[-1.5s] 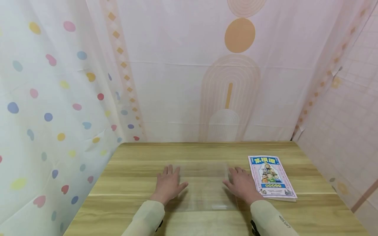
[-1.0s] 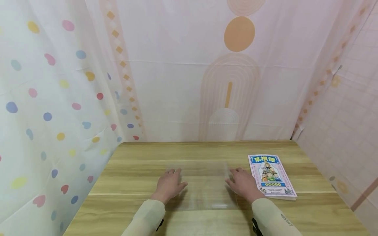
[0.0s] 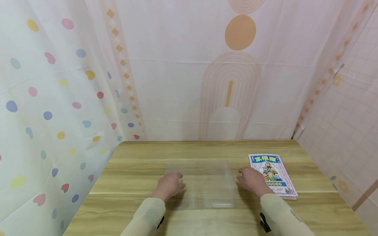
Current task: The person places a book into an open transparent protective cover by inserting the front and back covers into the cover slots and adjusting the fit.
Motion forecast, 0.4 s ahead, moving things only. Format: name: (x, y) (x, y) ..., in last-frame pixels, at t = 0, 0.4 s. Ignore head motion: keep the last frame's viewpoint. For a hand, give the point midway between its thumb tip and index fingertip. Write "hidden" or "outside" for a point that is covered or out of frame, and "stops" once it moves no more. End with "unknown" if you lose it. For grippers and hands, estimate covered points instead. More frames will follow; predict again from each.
right hand: (229, 173) (237, 172)

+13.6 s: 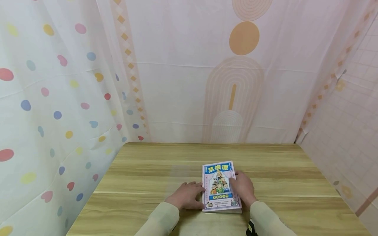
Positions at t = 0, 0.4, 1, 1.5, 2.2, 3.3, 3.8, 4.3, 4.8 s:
left hand: (197, 198) (198, 198) (200, 194) (204, 190) (203, 189) (183, 183) (180, 187) stops
right hand: (225, 175) (224, 174) (224, 169) (221, 165) (208, 164) (199, 169) (195, 174) (194, 176) (192, 177)

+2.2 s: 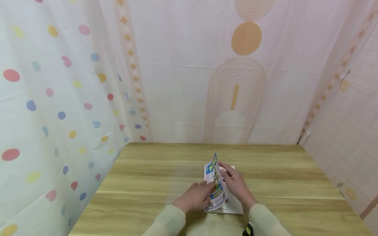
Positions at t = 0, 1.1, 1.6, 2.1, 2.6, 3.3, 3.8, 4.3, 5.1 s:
left hand: (205, 190) (185, 184) (182, 187) (179, 186) (181, 187) (181, 187) (180, 185) stops
right hand: (210, 165) (201, 170) (197, 174) (196, 176) (194, 177) (193, 179) stops

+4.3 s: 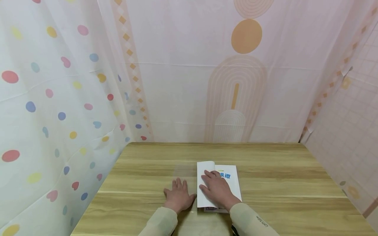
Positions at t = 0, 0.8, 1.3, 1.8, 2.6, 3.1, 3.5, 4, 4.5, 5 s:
transparent plastic book cover: (193, 186) (193, 186) (192, 185) (190, 180) (188, 177) (188, 177) (187, 178) (186, 178) (184, 179) (182, 176)

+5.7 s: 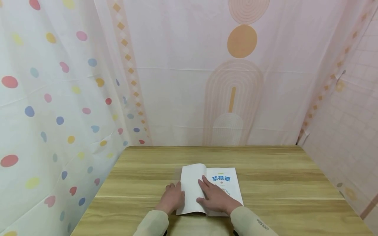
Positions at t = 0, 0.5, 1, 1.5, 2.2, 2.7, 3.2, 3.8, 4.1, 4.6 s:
left hand: (173, 186) (174, 186) (175, 186) (176, 187) (181, 188) stops
right hand: (189, 187) (189, 189) (188, 190) (187, 191) (188, 189) (188, 189) (196, 188) (215, 185) (221, 181) (225, 181)

